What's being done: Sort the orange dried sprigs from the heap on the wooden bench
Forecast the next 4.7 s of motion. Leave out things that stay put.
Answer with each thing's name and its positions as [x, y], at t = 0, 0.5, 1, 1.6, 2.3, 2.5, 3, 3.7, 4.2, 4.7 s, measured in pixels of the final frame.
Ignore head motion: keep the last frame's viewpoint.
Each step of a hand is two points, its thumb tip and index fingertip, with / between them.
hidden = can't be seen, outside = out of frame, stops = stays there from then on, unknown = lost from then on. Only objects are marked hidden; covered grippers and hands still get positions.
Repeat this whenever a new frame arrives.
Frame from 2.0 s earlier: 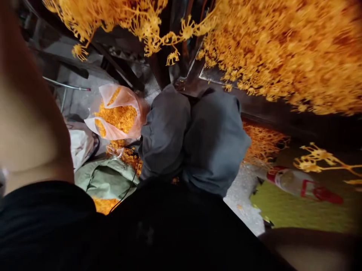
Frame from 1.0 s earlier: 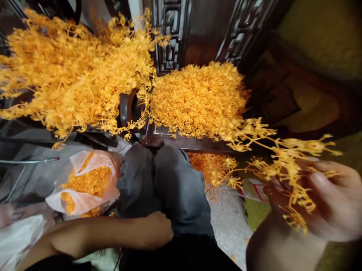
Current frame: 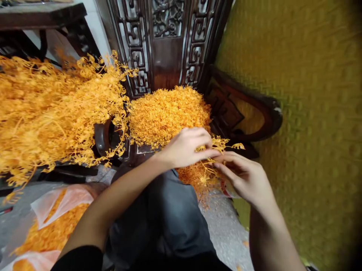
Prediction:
orange branching sprig: [212, 157] [204, 145] [196, 169] [199, 148] [175, 141] [177, 143] [184, 153] [195, 154] [189, 161] [178, 148]
left hand: [213, 150]/[208, 147] [196, 144]/[204, 136] [189, 151]/[204, 139] [183, 135]/[186, 136] [174, 124]/[176, 120] [174, 123]/[175, 128] [175, 118]/[175, 123] [174, 119]/[173, 114] [181, 132]/[186, 133] [166, 113]/[171, 115]
right hand: [215, 165]/[214, 162] [211, 151]/[203, 142] [197, 159]/[196, 146] [208, 143]/[207, 138] [180, 144]/[180, 118] [185, 127]/[200, 85] [171, 136]/[179, 140] [179, 116]/[184, 125] [168, 144]/[182, 147] [171, 157]/[177, 155]

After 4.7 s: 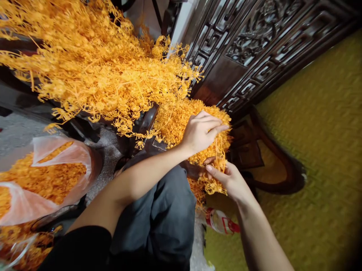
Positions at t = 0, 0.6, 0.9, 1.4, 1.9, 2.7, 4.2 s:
orange branching sprig: [218, 162] [231, 165] [232, 165] [243, 151] [222, 156] [228, 159] [228, 159]
left hand: [229, 125]/[227, 129] [240, 162]/[240, 153] [244, 159]/[240, 153] [233, 145]/[231, 149] [225, 149]/[228, 144] [223, 150]/[232, 146] [228, 149]/[227, 148]
right hand: [206, 165]/[206, 166] [227, 162]/[223, 162] [227, 162]/[224, 161] [240, 150]/[242, 153] [215, 151]/[215, 151] [214, 154]/[214, 141] [219, 157]/[217, 137]

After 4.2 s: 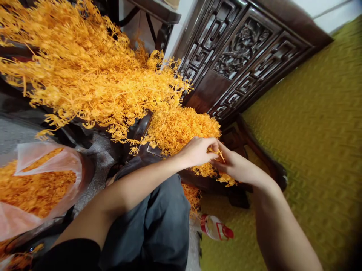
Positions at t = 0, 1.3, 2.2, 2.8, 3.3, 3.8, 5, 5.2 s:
orange branching sprig: [218, 164] [224, 183] [212, 167] [208, 168] [211, 160] hidden hidden hidden
left hand: [218, 155]/[216, 153] [215, 167]/[238, 160] [211, 168]/[219, 161] [209, 163]/[217, 163] [211, 155]/[223, 151] [205, 138]/[205, 129] [214, 161]/[209, 162] [207, 159]/[202, 158]

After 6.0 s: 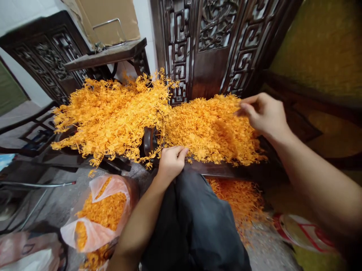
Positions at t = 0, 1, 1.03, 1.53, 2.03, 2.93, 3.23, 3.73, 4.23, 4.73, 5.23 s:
orange branching sprig: [189, 147] [196, 146] [197, 146] [199, 147] [201, 149] [204, 143] [203, 145] [203, 134] [202, 125] [206, 122] [204, 122]
right hand: [232, 107]/[233, 109] [234, 191]/[230, 189] [231, 191]/[227, 189] [224, 186]/[227, 182] [228, 185]/[226, 185] [217, 116]/[211, 109] [193, 132]/[203, 138] [215, 93]/[214, 104] [196, 109]/[200, 107] [214, 88]/[214, 96] [188, 108]/[201, 111]

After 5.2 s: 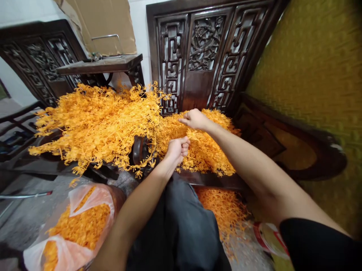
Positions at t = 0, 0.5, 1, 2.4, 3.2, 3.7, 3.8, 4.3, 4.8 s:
left hand: [187, 138]/[187, 142] [177, 140]/[177, 144] [180, 135]/[180, 140] [185, 137]/[184, 144] [185, 139]/[184, 144] [180, 135]/[181, 141] [183, 133]/[184, 139] [183, 133]/[186, 136] [186, 128]/[186, 134]
right hand: [177, 121]/[189, 125] [198, 101]/[199, 109] [177, 125]/[190, 130] [182, 133]/[186, 138] [184, 133]/[188, 131] [194, 122]/[198, 123] [191, 125]/[196, 127] [188, 148]/[190, 155] [201, 123]/[202, 122]

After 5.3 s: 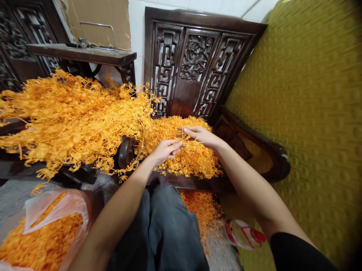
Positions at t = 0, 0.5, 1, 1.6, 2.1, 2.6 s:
orange branching sprig: [186, 139] [187, 140] [177, 138] [177, 140] [178, 144] [181, 141]
left hand: [184, 142]/[184, 148] [180, 138]/[179, 145] [171, 134]/[173, 139] [171, 135]/[172, 141] [172, 136]/[173, 144] [176, 136]/[176, 143]
right hand: [183, 132]/[179, 132] [191, 122]/[196, 125] [188, 126]/[187, 125] [186, 131]/[186, 136] [193, 137]/[193, 141] [183, 138]/[184, 140]

